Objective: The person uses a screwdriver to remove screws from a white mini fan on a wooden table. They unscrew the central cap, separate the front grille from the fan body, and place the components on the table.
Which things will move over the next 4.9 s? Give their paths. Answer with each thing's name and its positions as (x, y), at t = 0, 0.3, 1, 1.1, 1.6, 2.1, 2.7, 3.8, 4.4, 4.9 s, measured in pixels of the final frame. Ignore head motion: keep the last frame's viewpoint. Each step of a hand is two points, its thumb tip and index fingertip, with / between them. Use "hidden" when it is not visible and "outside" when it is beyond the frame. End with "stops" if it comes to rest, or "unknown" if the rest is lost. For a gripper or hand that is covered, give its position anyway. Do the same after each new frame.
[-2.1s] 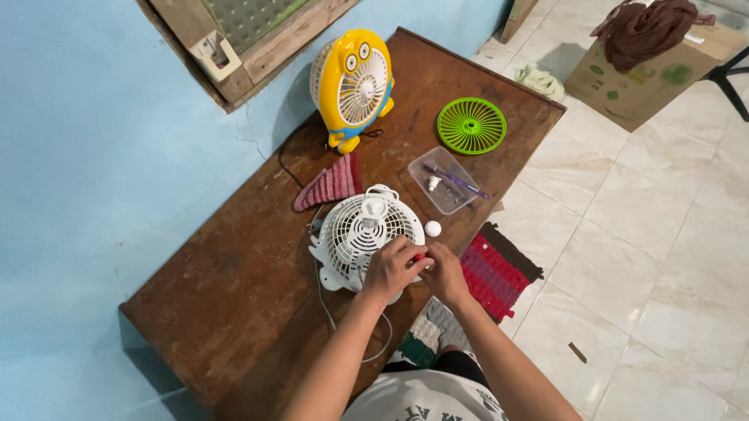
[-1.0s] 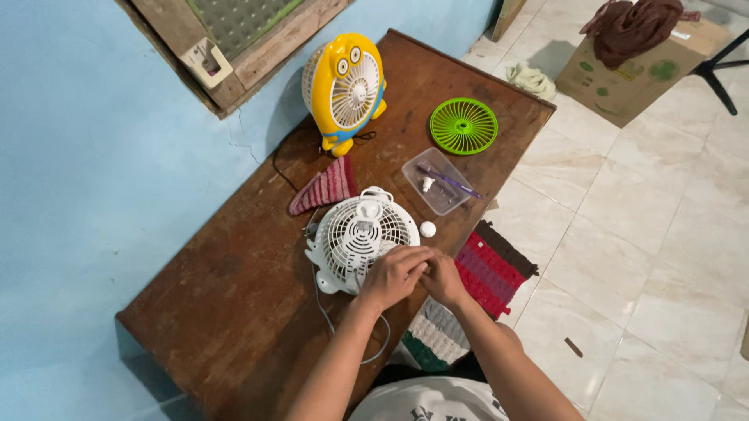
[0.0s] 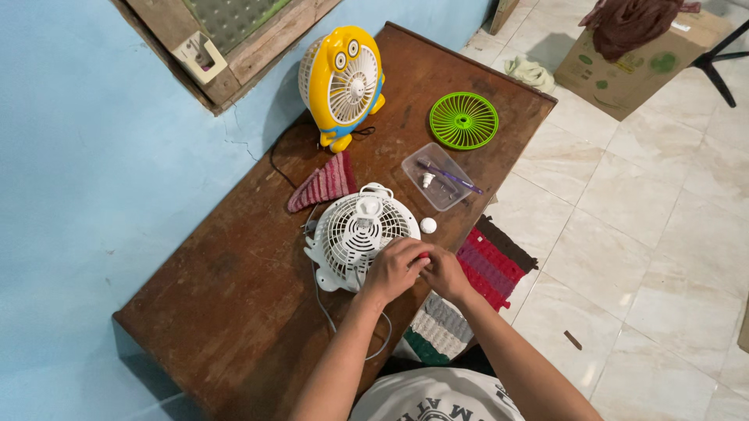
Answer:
red-handled screwdriver: (423, 256) (426, 255) (429, 245) (428, 245) (422, 246) (427, 241) (423, 239) (424, 231) (432, 235) (435, 239)
left hand: (426, 259)/(430, 245) (427, 261)/(434, 244) (438, 249)/(428, 239) (441, 244)/(427, 236) (437, 246)/(423, 235) (443, 238)/(425, 234) (436, 226)/(422, 225) (441, 226)/(424, 225) (447, 238)/(436, 218) (446, 239)/(441, 217)
right hand: (418, 269)/(419, 253) (421, 267)/(419, 254) (430, 258)/(424, 243) (428, 256)/(422, 243) (425, 255)/(416, 243) (429, 250)/(420, 236) (428, 244)/(418, 237) (428, 240)/(420, 232) (430, 247)/(422, 237) (434, 250)/(427, 238)

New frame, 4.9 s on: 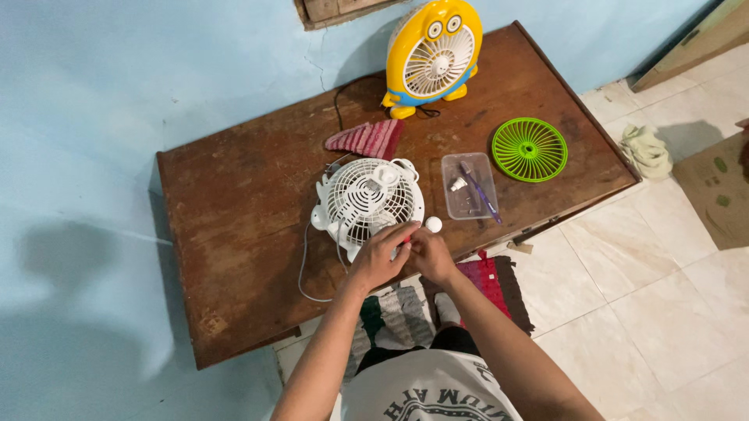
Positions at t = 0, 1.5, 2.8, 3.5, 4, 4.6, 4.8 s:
red-handled screwdriver: (406, 241) (391, 245) (389, 249) (387, 247) (385, 246) (384, 250) (385, 243)
left hand: (410, 245)/(417, 224) (395, 256)/(395, 240) (383, 256)/(395, 242) (384, 257)/(388, 243) (380, 255)/(392, 238) (384, 252)/(390, 239) (388, 254)/(388, 237)
right hand: (405, 251)/(406, 237) (388, 254)/(396, 241) (383, 256)/(393, 244) stops

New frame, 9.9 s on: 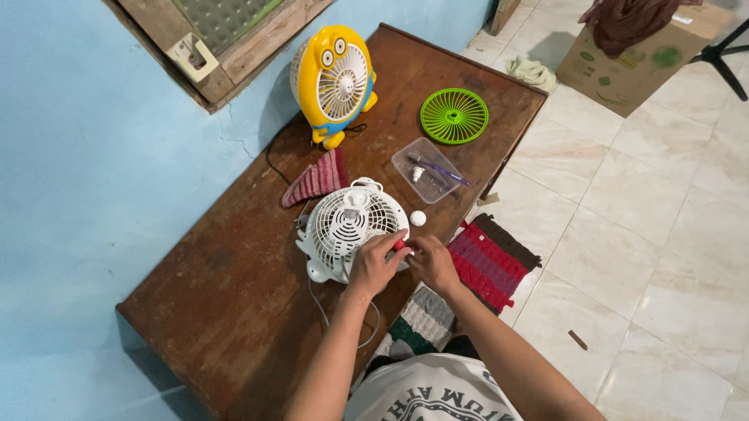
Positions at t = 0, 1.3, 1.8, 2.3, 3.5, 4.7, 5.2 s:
red-handled screwdriver: (399, 246) (403, 246) (413, 240) (410, 229) (405, 227) (415, 227) (411, 228)
left hand: (410, 248)/(404, 229) (408, 253)/(404, 233) (417, 239)/(419, 224) (417, 231)/(412, 212) (418, 217)/(403, 218) (421, 226)/(418, 210) (420, 228)/(413, 212)
right hand: (407, 258)/(407, 242) (407, 257)/(401, 241) (413, 253)/(404, 243) (412, 243)/(406, 233) (410, 236)/(399, 225) (417, 244)/(408, 234) (418, 239)/(408, 232)

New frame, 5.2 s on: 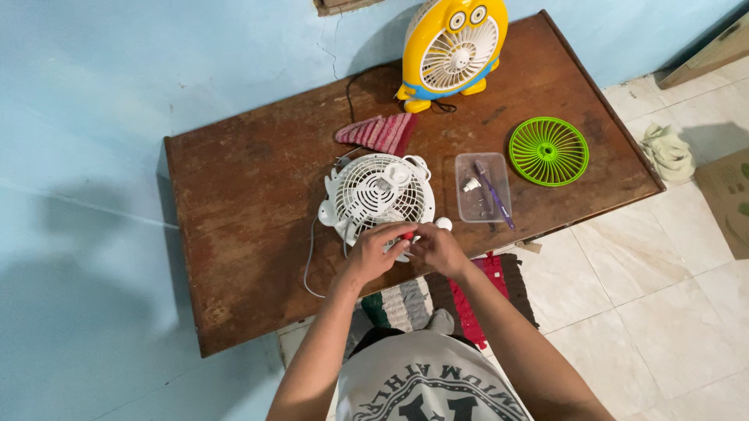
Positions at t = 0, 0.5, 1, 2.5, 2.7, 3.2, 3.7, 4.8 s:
red-handled screwdriver: (407, 236) (405, 239) (409, 238) (409, 238) (413, 223) (393, 228) (380, 239) (416, 258)
left hand: (410, 244)/(414, 225) (415, 248)/(412, 228) (417, 248)/(411, 230) (414, 249)/(400, 235) (373, 229)/(368, 225) (340, 226)/(342, 212) (346, 231)/(344, 215) (413, 261)/(425, 248)
right hand: (409, 248)/(407, 236) (408, 255)/(408, 240) (409, 254)/(408, 238) (406, 250)/(404, 228) (399, 239)/(410, 228) (376, 238)/(383, 233) (365, 250)/(375, 240) (409, 266)/(411, 252)

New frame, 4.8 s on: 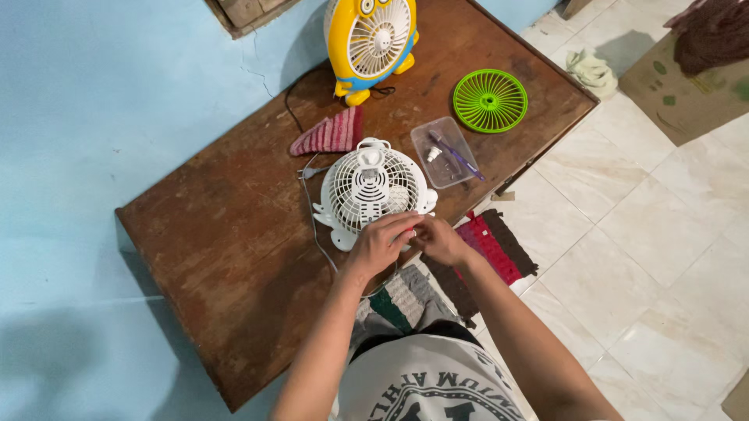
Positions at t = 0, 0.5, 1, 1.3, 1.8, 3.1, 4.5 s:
left hand: (414, 231)/(421, 215) (414, 227)/(418, 213) (415, 228)/(414, 206) (424, 233)/(412, 215) (420, 229)/(408, 213) (410, 231)/(401, 215) (421, 231)/(409, 217)

